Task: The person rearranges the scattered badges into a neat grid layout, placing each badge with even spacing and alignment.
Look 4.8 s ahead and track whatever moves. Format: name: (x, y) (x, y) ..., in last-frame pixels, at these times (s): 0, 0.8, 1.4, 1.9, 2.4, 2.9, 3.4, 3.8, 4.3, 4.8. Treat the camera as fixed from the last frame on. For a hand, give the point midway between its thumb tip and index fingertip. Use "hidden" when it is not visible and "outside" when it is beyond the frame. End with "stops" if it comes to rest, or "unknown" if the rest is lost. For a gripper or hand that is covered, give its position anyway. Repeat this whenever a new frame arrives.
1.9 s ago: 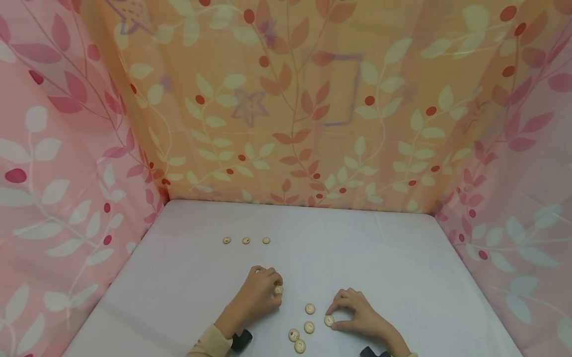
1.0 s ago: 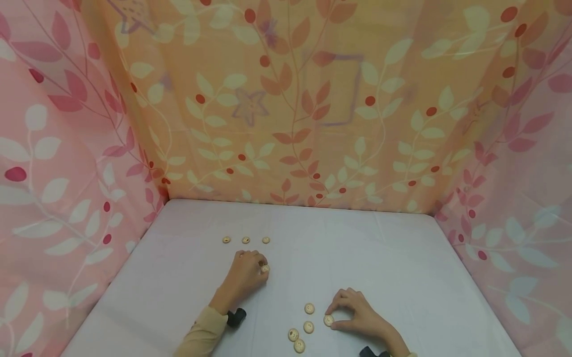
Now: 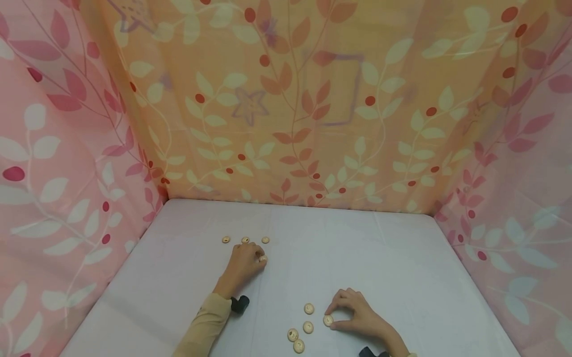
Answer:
left hand: (262, 260) (261, 258) (260, 261) (260, 269) (267, 281) (276, 296) (289, 317) (292, 335) (292, 340) (291, 340)

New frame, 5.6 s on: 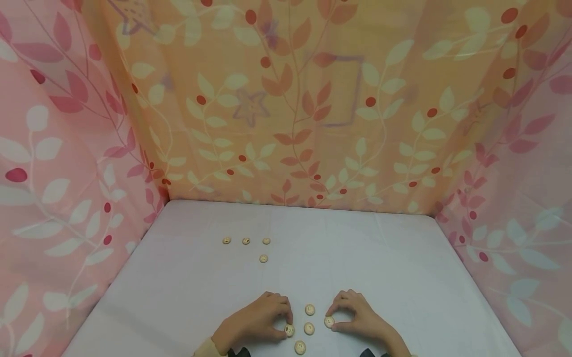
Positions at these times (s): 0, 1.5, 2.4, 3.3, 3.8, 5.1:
round cream badge with dark spot: (290, 330) (261, 296) (247, 273) (243, 259) stops
left hand: (288, 334) (261, 299) (246, 276) (241, 261) stops

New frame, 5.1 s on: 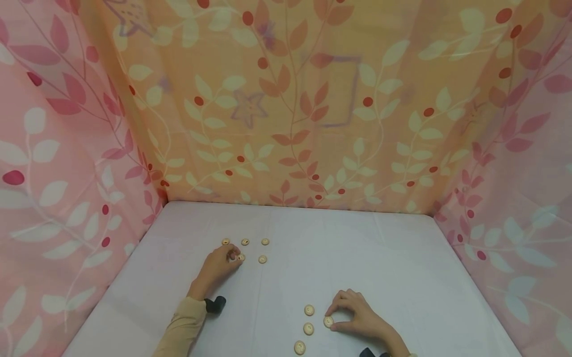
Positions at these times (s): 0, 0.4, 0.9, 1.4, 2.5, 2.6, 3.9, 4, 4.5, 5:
left hand: (238, 260) (240, 263) (247, 271) (257, 280) (280, 304) (282, 307) (299, 350) (299, 350) (298, 352) (291, 346)

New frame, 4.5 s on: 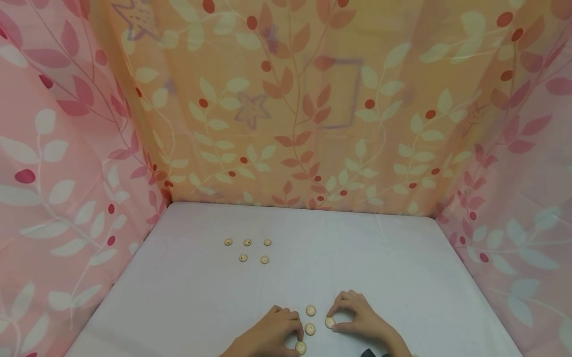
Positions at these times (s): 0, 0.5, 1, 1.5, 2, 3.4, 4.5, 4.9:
round cream badge: (301, 348) (294, 341) (282, 329) (267, 312) (254, 298) (229, 266) (224, 257) (223, 257)
left hand: (299, 352) (292, 346) (281, 333) (266, 316) (252, 301) (226, 269) (220, 261) (220, 261)

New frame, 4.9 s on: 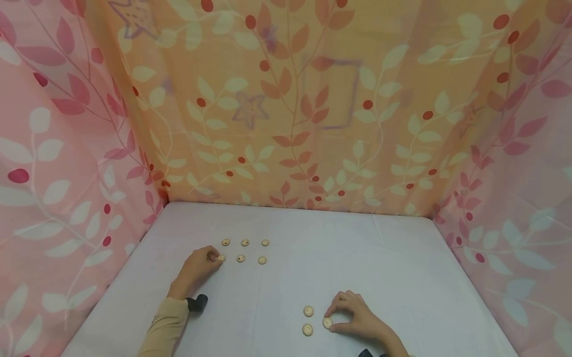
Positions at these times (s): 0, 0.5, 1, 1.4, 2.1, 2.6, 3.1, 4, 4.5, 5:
left hand: (217, 261) (218, 262) (226, 267) (237, 272) (262, 285) (278, 301) (293, 314) (307, 333) stops

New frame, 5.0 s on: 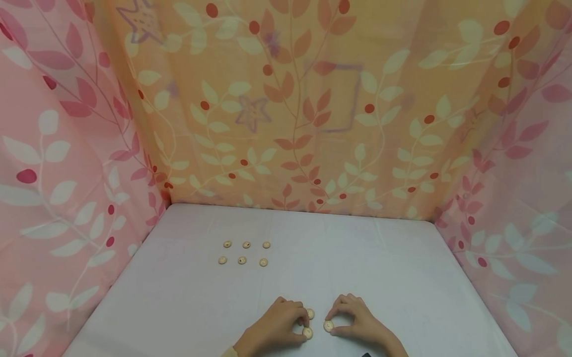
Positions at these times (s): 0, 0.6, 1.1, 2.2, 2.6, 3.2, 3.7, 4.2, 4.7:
round cream badge: (307, 333) (295, 319) (282, 306) (261, 285) stops
left hand: (308, 336) (294, 323) (281, 308) (258, 287) (257, 287) (259, 285) (271, 290) (288, 301) (301, 313)

